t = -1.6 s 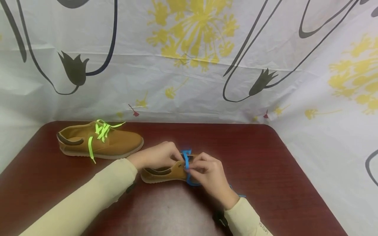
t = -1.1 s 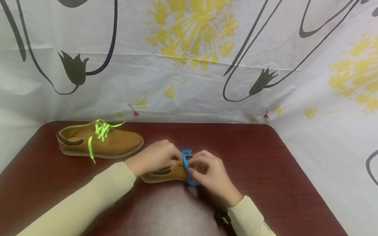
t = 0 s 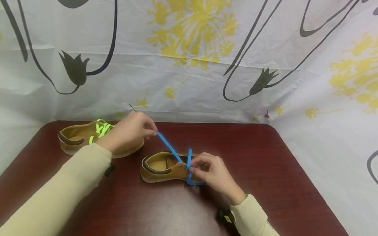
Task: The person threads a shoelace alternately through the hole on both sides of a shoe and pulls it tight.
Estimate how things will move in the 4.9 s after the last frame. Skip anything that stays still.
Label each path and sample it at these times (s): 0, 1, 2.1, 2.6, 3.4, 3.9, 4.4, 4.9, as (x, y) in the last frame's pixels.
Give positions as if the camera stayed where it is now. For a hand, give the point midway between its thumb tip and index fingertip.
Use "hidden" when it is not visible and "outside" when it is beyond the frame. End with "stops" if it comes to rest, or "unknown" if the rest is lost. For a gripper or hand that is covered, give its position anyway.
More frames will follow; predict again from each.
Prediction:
blue shoelace: (187, 166) (186, 165) (188, 165) (189, 166) (189, 167) (190, 171) (191, 174) (191, 175)
left hand: (159, 135) (151, 115) (158, 146) (160, 151) (159, 156) (162, 148) (175, 150) (187, 155)
right hand: (192, 169) (193, 169) (194, 169) (212, 166) (236, 190) (238, 192) (236, 201) (229, 210)

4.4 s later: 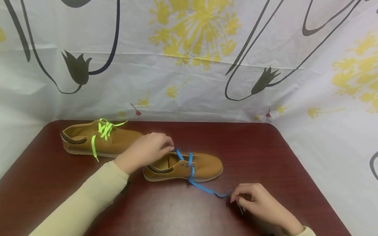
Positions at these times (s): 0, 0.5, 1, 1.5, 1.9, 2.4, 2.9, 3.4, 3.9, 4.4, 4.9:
blue shoelace: (193, 173) (193, 174) (193, 175) (194, 175) (193, 174) (192, 170) (194, 166) stops
left hand: (177, 149) (189, 154) (187, 157) (188, 157) (188, 156) (188, 155) (188, 155) (188, 155) (188, 153) (188, 153) (190, 155)
right hand: (238, 200) (232, 209) (227, 207) (218, 185) (210, 171) (201, 158) (197, 147) (196, 140) (192, 143) (191, 144) (191, 147)

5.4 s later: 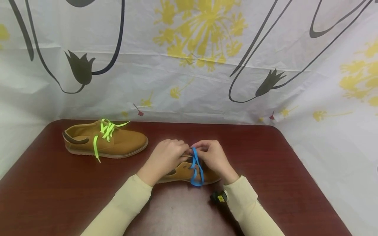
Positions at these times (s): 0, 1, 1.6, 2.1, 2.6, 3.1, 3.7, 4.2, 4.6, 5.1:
left hand: (193, 155) (194, 158) (196, 160) (196, 161) (194, 160) (190, 159) (189, 159) (185, 161) (179, 166) (172, 177)
right hand: (194, 150) (195, 153) (197, 153) (198, 160) stops

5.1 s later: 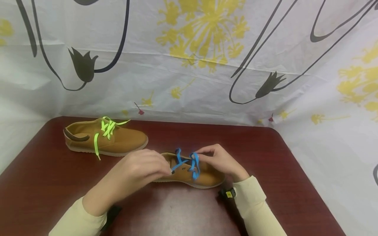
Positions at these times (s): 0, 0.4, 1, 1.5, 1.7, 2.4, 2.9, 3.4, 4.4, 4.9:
left hand: (173, 175) (168, 178) (169, 179) (168, 177) (168, 177) (170, 178) (169, 178) (168, 177) (157, 166) (150, 165)
right hand: (196, 157) (195, 157) (194, 158) (201, 163) (203, 171) (198, 179) (199, 175) (198, 172) (197, 173) (198, 169)

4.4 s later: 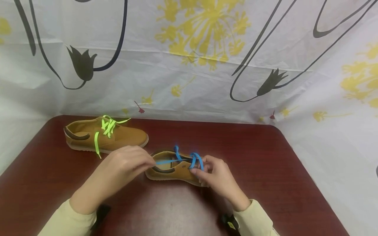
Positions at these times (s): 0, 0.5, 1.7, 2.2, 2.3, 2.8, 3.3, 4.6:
blue shoelace: (193, 161) (192, 162) hidden hidden hidden (188, 164) (165, 173) (192, 160)
left hand: (157, 165) (150, 164) unknown
right hand: (198, 171) (198, 168) (203, 166) (204, 167) (204, 167) (196, 158) (162, 166) (193, 140)

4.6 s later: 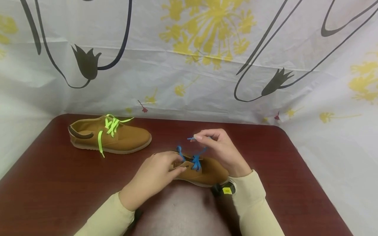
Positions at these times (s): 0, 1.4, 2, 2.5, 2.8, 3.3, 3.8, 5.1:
left hand: (187, 168) (188, 171) (189, 168) (194, 168) (193, 170) (192, 172) (188, 176) (181, 194)
right hand: (197, 140) (196, 165) (196, 165) (194, 166) (192, 164) (193, 150) (196, 149) (198, 159)

